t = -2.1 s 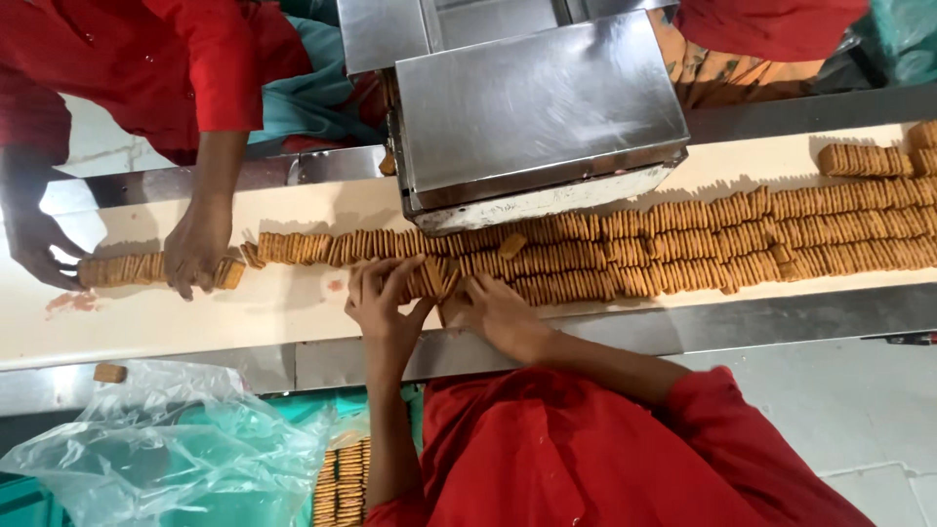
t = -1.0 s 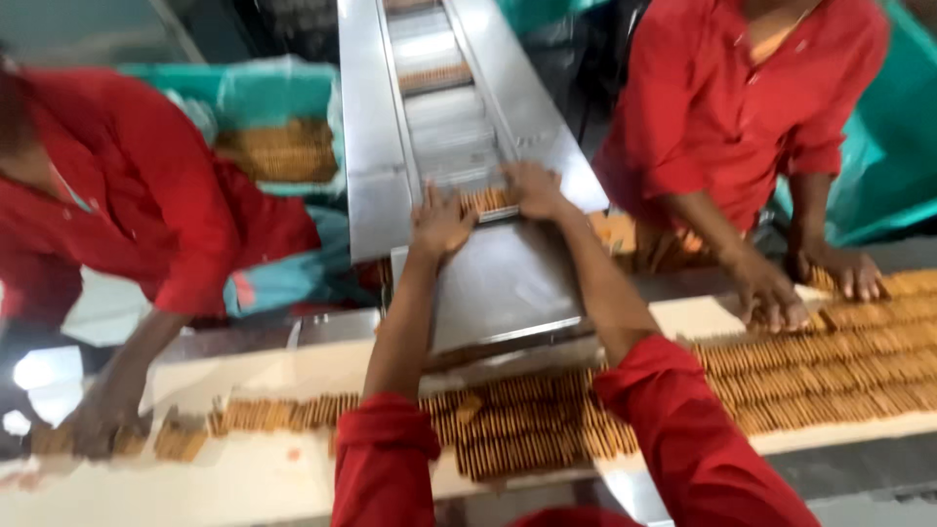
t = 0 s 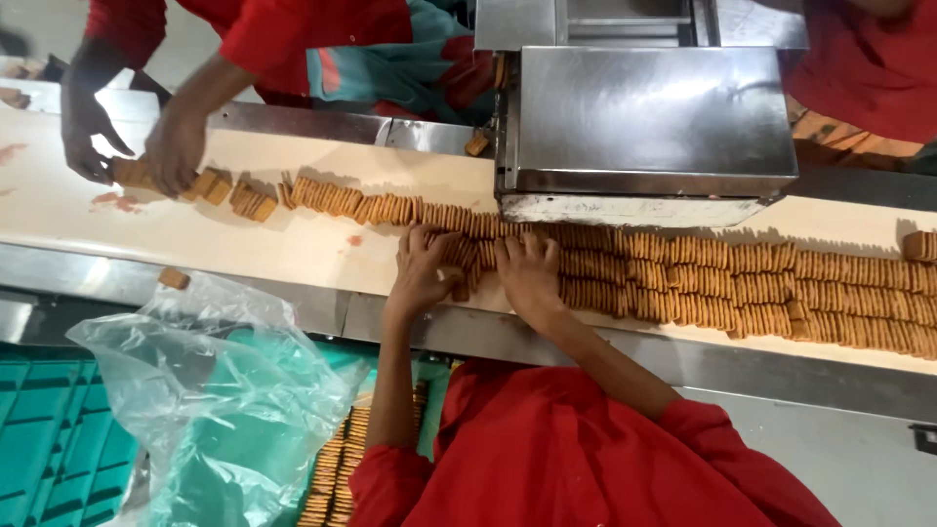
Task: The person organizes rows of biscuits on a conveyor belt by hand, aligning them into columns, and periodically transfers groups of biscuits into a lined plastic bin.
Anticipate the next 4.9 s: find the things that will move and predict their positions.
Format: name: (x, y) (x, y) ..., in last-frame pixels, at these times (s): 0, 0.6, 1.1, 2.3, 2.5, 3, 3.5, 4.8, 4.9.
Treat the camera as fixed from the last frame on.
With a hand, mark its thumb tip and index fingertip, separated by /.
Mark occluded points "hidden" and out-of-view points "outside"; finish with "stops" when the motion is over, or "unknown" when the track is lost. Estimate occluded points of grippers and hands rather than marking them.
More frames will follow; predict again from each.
stack of biscuits: (471, 256) (437, 268) (575, 141) outside outside hidden hidden hidden hidden
stack of biscuits: hidden hidden hidden hidden hidden hidden (511, 261) (608, 46) outside
left hand: (456, 278)/(450, 232) (435, 292)/(430, 254) (559, 172)/(560, 113) outside outside outside (446, 201)/(444, 173) (567, 66)/(580, 12) (597, 19)/outside
right hand: (516, 276)/(505, 243) (466, 286)/(447, 242) (566, 182)/(573, 114) (653, 60)/(670, 12) (660, 53)/outside (672, 54)/(681, 4) (608, 206)/(609, 187) (606, 82)/(617, 25) (626, 25)/outside

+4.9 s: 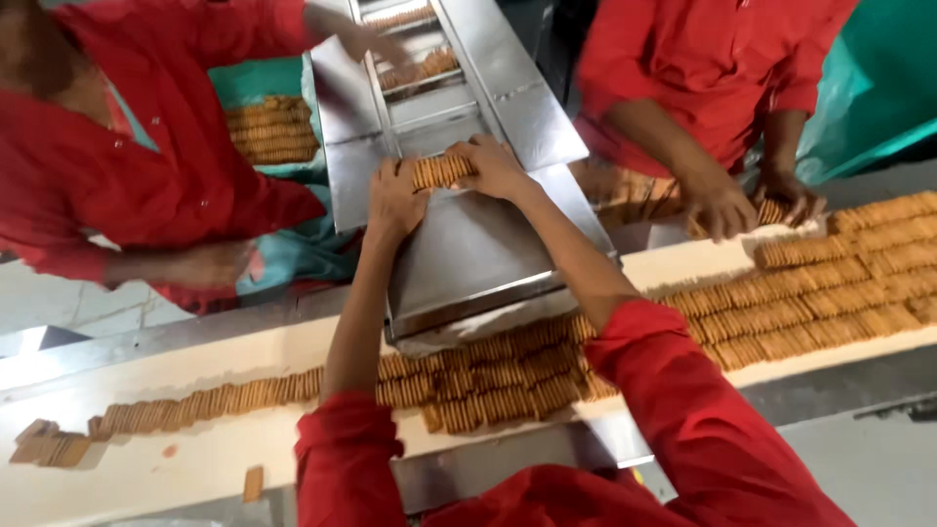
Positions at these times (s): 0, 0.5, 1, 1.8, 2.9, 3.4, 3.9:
stack of biscuits: (442, 171) (458, 139) hidden hidden hidden hidden hidden
stack of biscuits: (403, 392) (403, 392) (378, 387) (334, 431) (446, 138) hidden hidden
stack of biscuits: hidden hidden hidden hidden (470, 411) (470, 411) (415, 399)
left hand: (432, 201)/(423, 167) (438, 266)/(422, 236) (348, 406)/(326, 376) (328, 452)/(309, 420) (449, 196)/(431, 169) (381, 401)/(362, 386) (391, 440)/(369, 400)
right hand: (459, 196)/(453, 163) (469, 233)/(469, 207) (429, 408)/(408, 369) (356, 440)/(340, 410) (459, 197)/(456, 172) (473, 401)/(470, 360) (449, 411)/(434, 385)

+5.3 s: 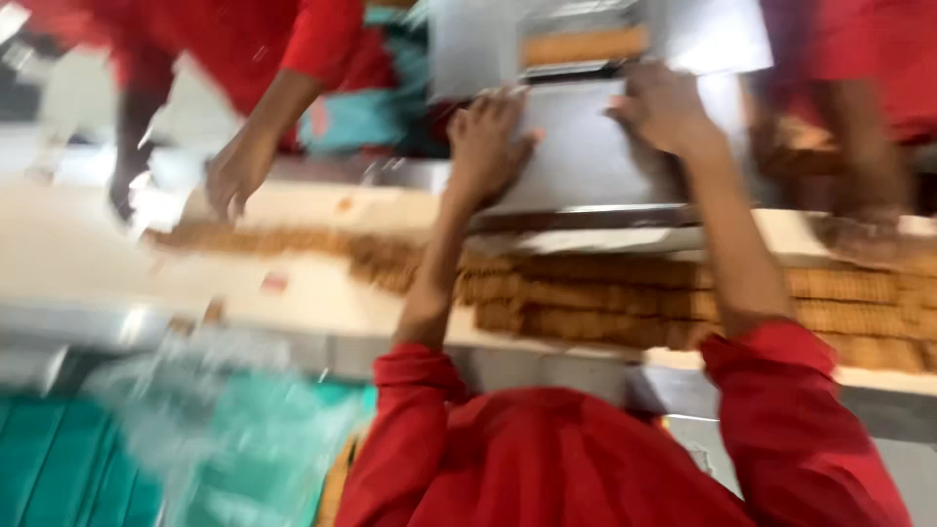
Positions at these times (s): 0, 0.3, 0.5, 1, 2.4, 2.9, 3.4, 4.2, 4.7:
stack of biscuits: hidden (431, 272) (411, 274) (425, 279) (484, 256) (554, 172) (568, 57) hidden hidden
stack of biscuits: hidden hidden hidden hidden hidden hidden (510, 325) (460, 301) (431, 308)
left hand: (527, 137)/(512, 93) (375, 281)/(351, 258) (374, 290)/(371, 259) (406, 286)/(397, 267) (412, 320)/(408, 285) (416, 268)/(401, 230) (559, 74)/(545, 27) (425, 303)/(396, 271) (394, 337)/(382, 295)
right hand: (615, 102)/(631, 67) (516, 269)/(520, 231) (442, 309)/(434, 273) (457, 299)/(445, 271) (467, 282)/(460, 233) (536, 202)/(538, 144) (578, 70)/(582, 29) (485, 314)/(496, 266) (461, 330)/(448, 285)

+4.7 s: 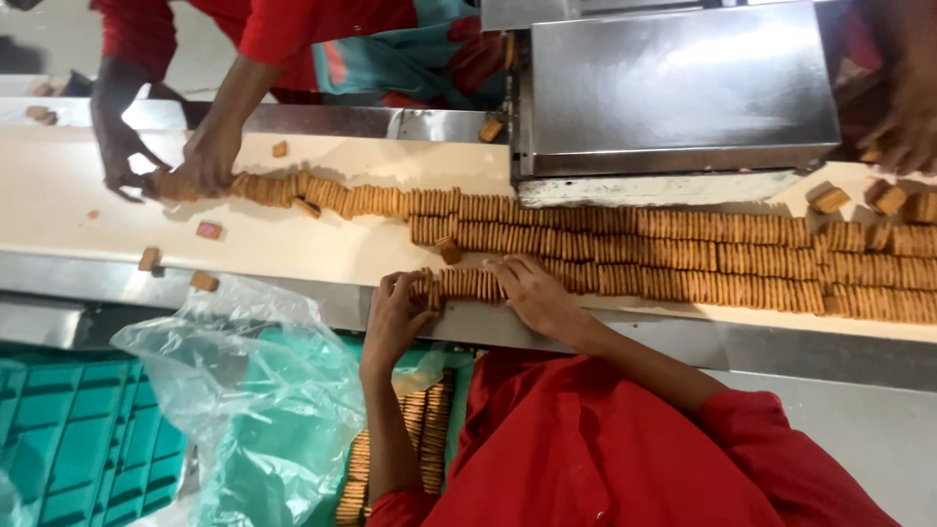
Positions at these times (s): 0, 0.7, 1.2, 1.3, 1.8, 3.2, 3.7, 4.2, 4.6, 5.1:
stack of biscuits: (468, 284) (462, 280) outside outside outside hidden hidden hidden hidden hidden
stack of biscuits: hidden hidden hidden hidden (427, 222) (382, 210) (601, 25) outside hidden hidden
stack of biscuits: hidden hidden hidden hidden hidden hidden (632, 250) (632, 250) (632, 250) (479, 256)
left hand: (436, 315)/(423, 272) (458, 301)/(440, 259) (592, 27)/outside (591, 6)/outside (616, 38)/outside (385, 232)/(363, 193) (592, 53)/(583, 8) outside (478, 209)/(463, 166) (451, 284)/(426, 237)
right hand: (502, 304)/(489, 259) (476, 291)/(469, 256) (615, 25)/outside (611, 8)/outside outside (408, 212)/(389, 189) (598, 67)/(589, 8) outside (615, 206)/(625, 165) (516, 265)/(505, 231)

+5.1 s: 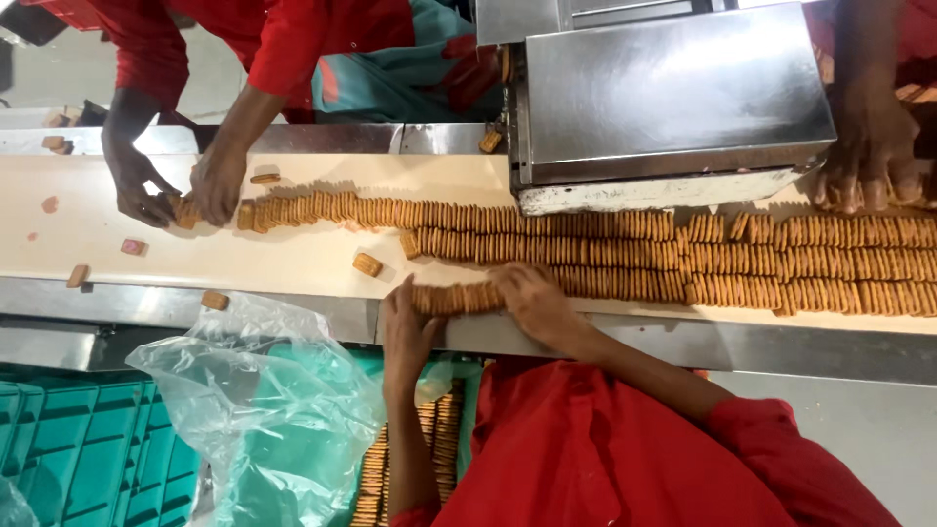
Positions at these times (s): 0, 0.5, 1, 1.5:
stack of biscuits: (457, 299) (518, 191) outside outside
left hand: (439, 320)/(412, 274) (495, 219)/(483, 169) (570, 15)/outside (583, 144)/(570, 99)
right hand: (504, 298)/(491, 266) (522, 217)/(516, 160) (601, 10)/outside (629, 57)/(630, 19)

